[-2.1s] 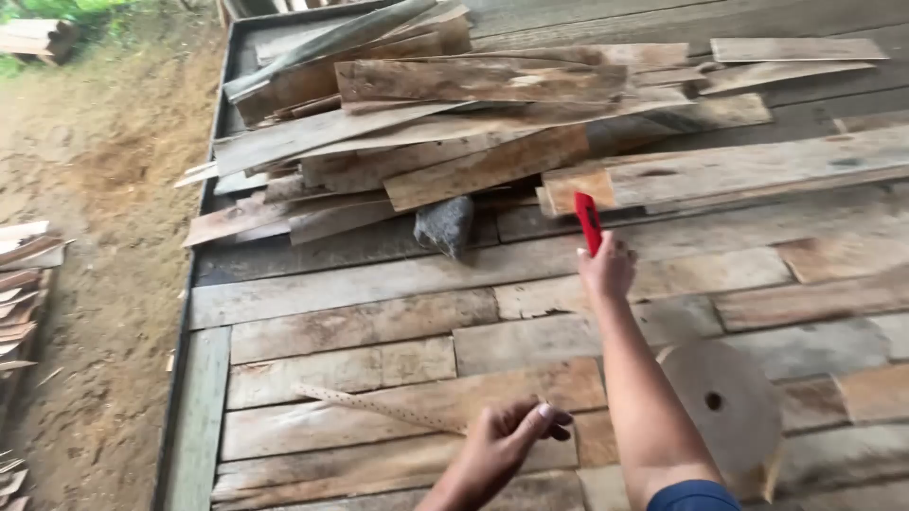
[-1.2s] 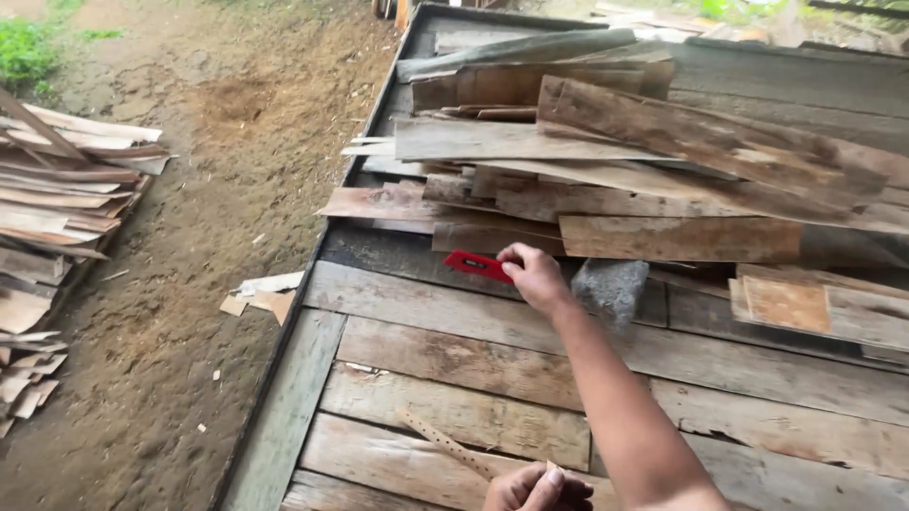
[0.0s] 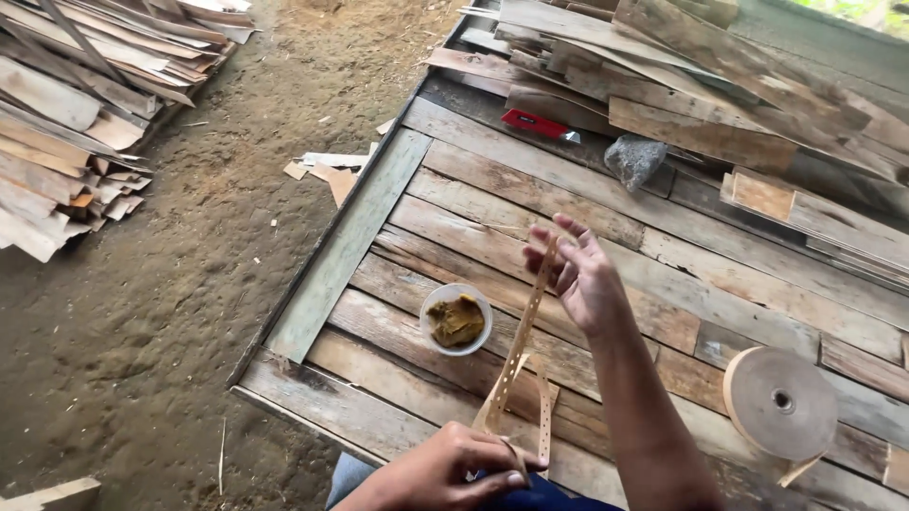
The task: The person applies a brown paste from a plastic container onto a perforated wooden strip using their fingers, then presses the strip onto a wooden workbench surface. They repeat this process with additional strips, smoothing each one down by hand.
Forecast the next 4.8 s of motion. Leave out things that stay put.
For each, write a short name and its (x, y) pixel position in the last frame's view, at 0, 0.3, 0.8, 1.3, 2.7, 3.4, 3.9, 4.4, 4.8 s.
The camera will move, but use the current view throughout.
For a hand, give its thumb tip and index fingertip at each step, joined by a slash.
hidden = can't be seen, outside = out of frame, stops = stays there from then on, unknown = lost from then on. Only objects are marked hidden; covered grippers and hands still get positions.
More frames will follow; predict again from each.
long perforated tan strip: (514, 355) (466, 334) (308, 266) (334, 256) (393, 278) (371, 243) (253, 122) (238, 176) (269, 271)
left hand: (524, 484)/(539, 475) (421, 436)/(436, 444) (299, 235)/(340, 245) (312, 185)/(335, 187) (280, 184)/(291, 184) (295, 148)/(309, 152) (242, 36)/(278, 39) (221, 59)/(271, 44) (305, 203)/(310, 212)
right hand: (565, 244)/(555, 226) (529, 193)/(531, 170) (292, 282)/(289, 259) (348, 360)/(347, 367) (578, 374)/(597, 370) (402, 317)/(430, 302) (393, 307)/(432, 283) (228, 281)/(240, 282) (240, 340)/(230, 357)

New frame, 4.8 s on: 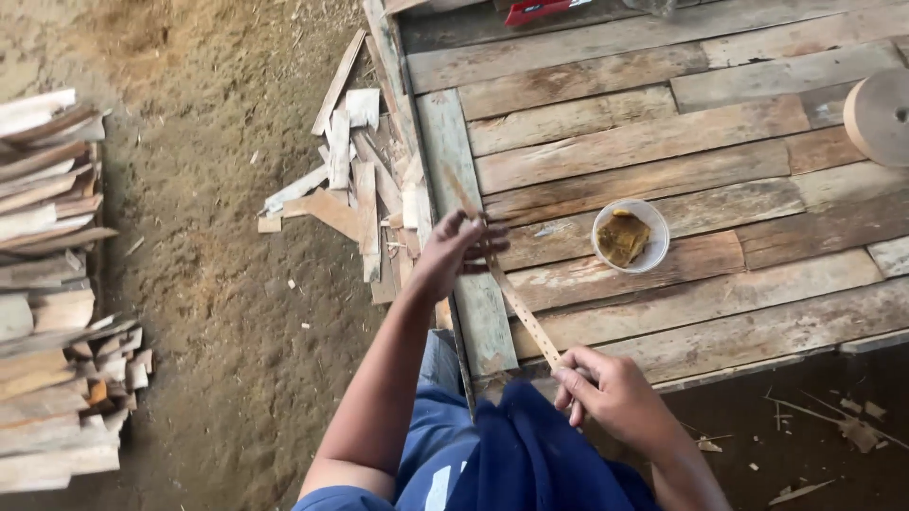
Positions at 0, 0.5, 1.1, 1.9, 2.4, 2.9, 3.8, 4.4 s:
long perforated tan strip: (514, 301) (519, 207) (475, 151) (472, 154) (470, 144) (471, 154) (488, 210) (492, 212)
left hand: (482, 219)/(487, 225) (509, 150)/(517, 148) (459, 70)/(460, 71) (458, 78)/(453, 72) (447, 59)/(451, 49) (461, 83)/(463, 66) (496, 138)/(508, 108) (514, 156)/(522, 127)
right hand: (555, 375)/(562, 393) (533, 290)/(536, 308) (487, 225)/(488, 236) (483, 211)/(478, 221) (480, 207)/(478, 216) (481, 212)/(482, 223) (513, 295)/(510, 310) (515, 315)/(506, 330)

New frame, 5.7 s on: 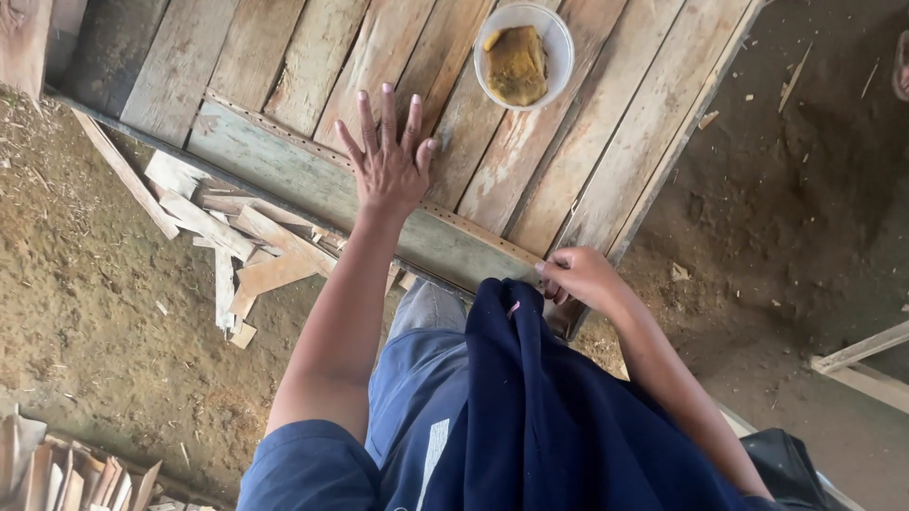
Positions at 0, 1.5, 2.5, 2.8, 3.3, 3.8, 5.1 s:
long perforated tan strip: (433, 212) (404, 199) (404, 197) (400, 196) (397, 193) (385, 185) (385, 185)
left hand: (430, 137)/(418, 94) (571, 212)/(566, 168) (589, 222)/(596, 182) (593, 224)/(590, 182) (595, 225)/(591, 182) (597, 223)/(592, 180) (451, 175)/(458, 144)
right hand: (536, 271)/(539, 286) (569, 271)/(579, 286) (581, 276)/(572, 287) (583, 276)/(580, 297) (581, 283)/(586, 300) (605, 289)/(609, 303) (651, 189)/(660, 167)

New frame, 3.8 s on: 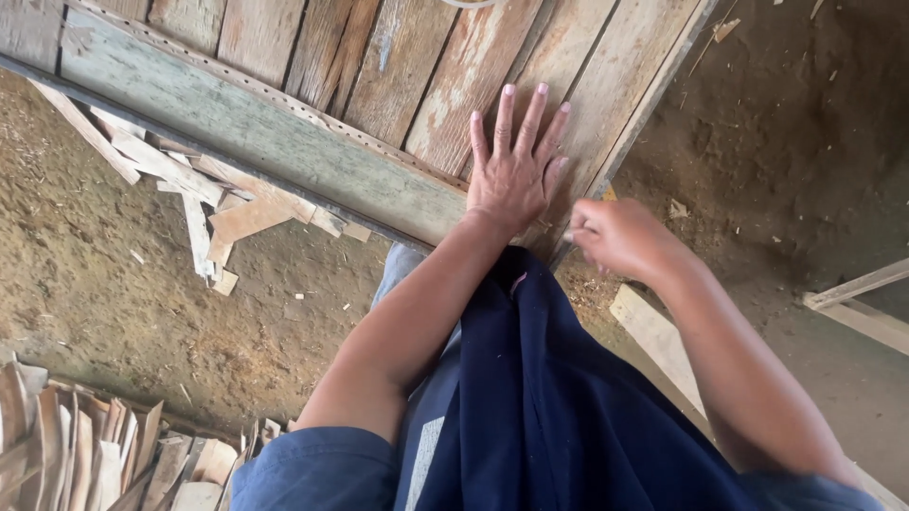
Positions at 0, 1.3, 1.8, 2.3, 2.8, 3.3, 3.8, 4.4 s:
left hand: (569, 158)/(565, 103) (386, 101)/(384, 58) (128, 48)/outside (118, 27)/outside (126, 49)/(42, 14) (128, 55)/(47, 14) (104, 26)/outside (153, 72)/outside
right hand: (575, 238)/(579, 254) (632, 112)/(642, 82) outside outside outside outside outside outside

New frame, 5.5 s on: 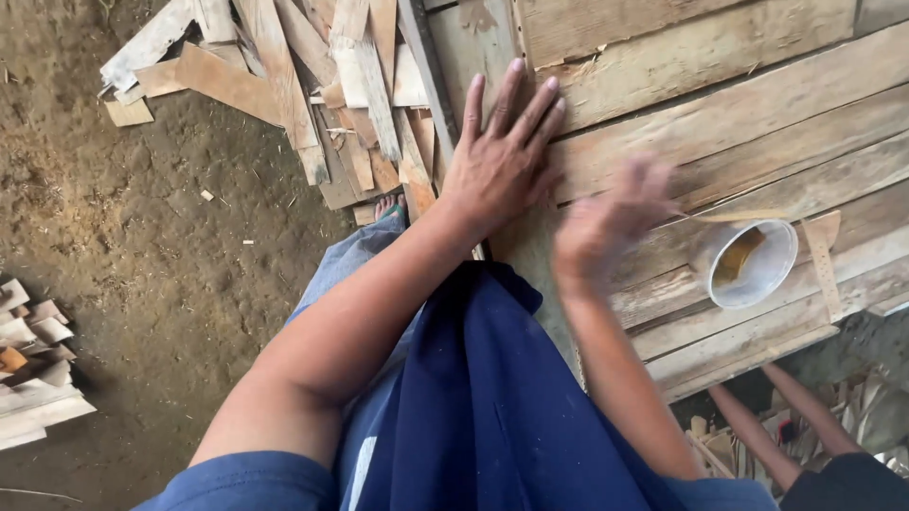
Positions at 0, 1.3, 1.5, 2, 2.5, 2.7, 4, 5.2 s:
short perforated tan strip: (795, 216) (840, 266) (848, 290) (693, 315) hidden hidden (688, 395) hidden
left hand: (567, 171)/(567, 99) (597, 273)/(628, 237) (597, 279)/(632, 244) (601, 301)/(635, 266) (600, 325)/(631, 284) (596, 326)/(630, 287) (576, 330)/(618, 277) (567, 261)/(587, 146)
right hand: (600, 195)/(633, 163) (616, 286)/(648, 262) (627, 311)/(660, 289) (651, 350)/(672, 332) unknown

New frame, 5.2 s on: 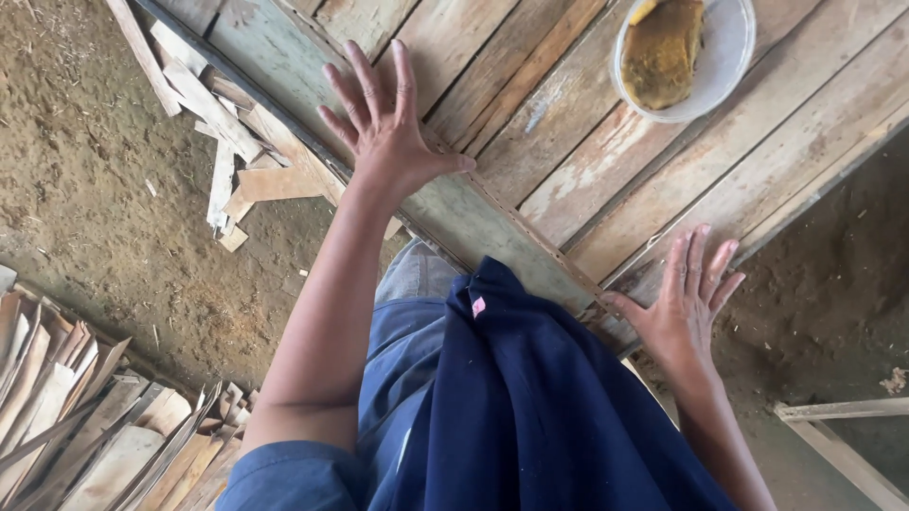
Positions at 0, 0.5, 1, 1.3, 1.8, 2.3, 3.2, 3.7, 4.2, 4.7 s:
short perforated tan strip: hidden (651, 214) (621, 179) (616, 170) (621, 168) (627, 175) hidden hidden (782, 268) (766, 233)
left hand: (477, 166)/(395, 43) (448, 136)/(364, 4) (367, 63)/outside (327, 18)/outside outside unknown
right hand: (606, 300)/(690, 230) (496, 211)/(516, 155) (439, 188)/(440, 122) (440, 188)/(441, 122) (440, 188)/(441, 121) (447, 183)/(447, 119) (736, 321)/(751, 287) (770, 343)/(788, 313) (756, 280)/(766, 234) (764, 248)/(754, 208)

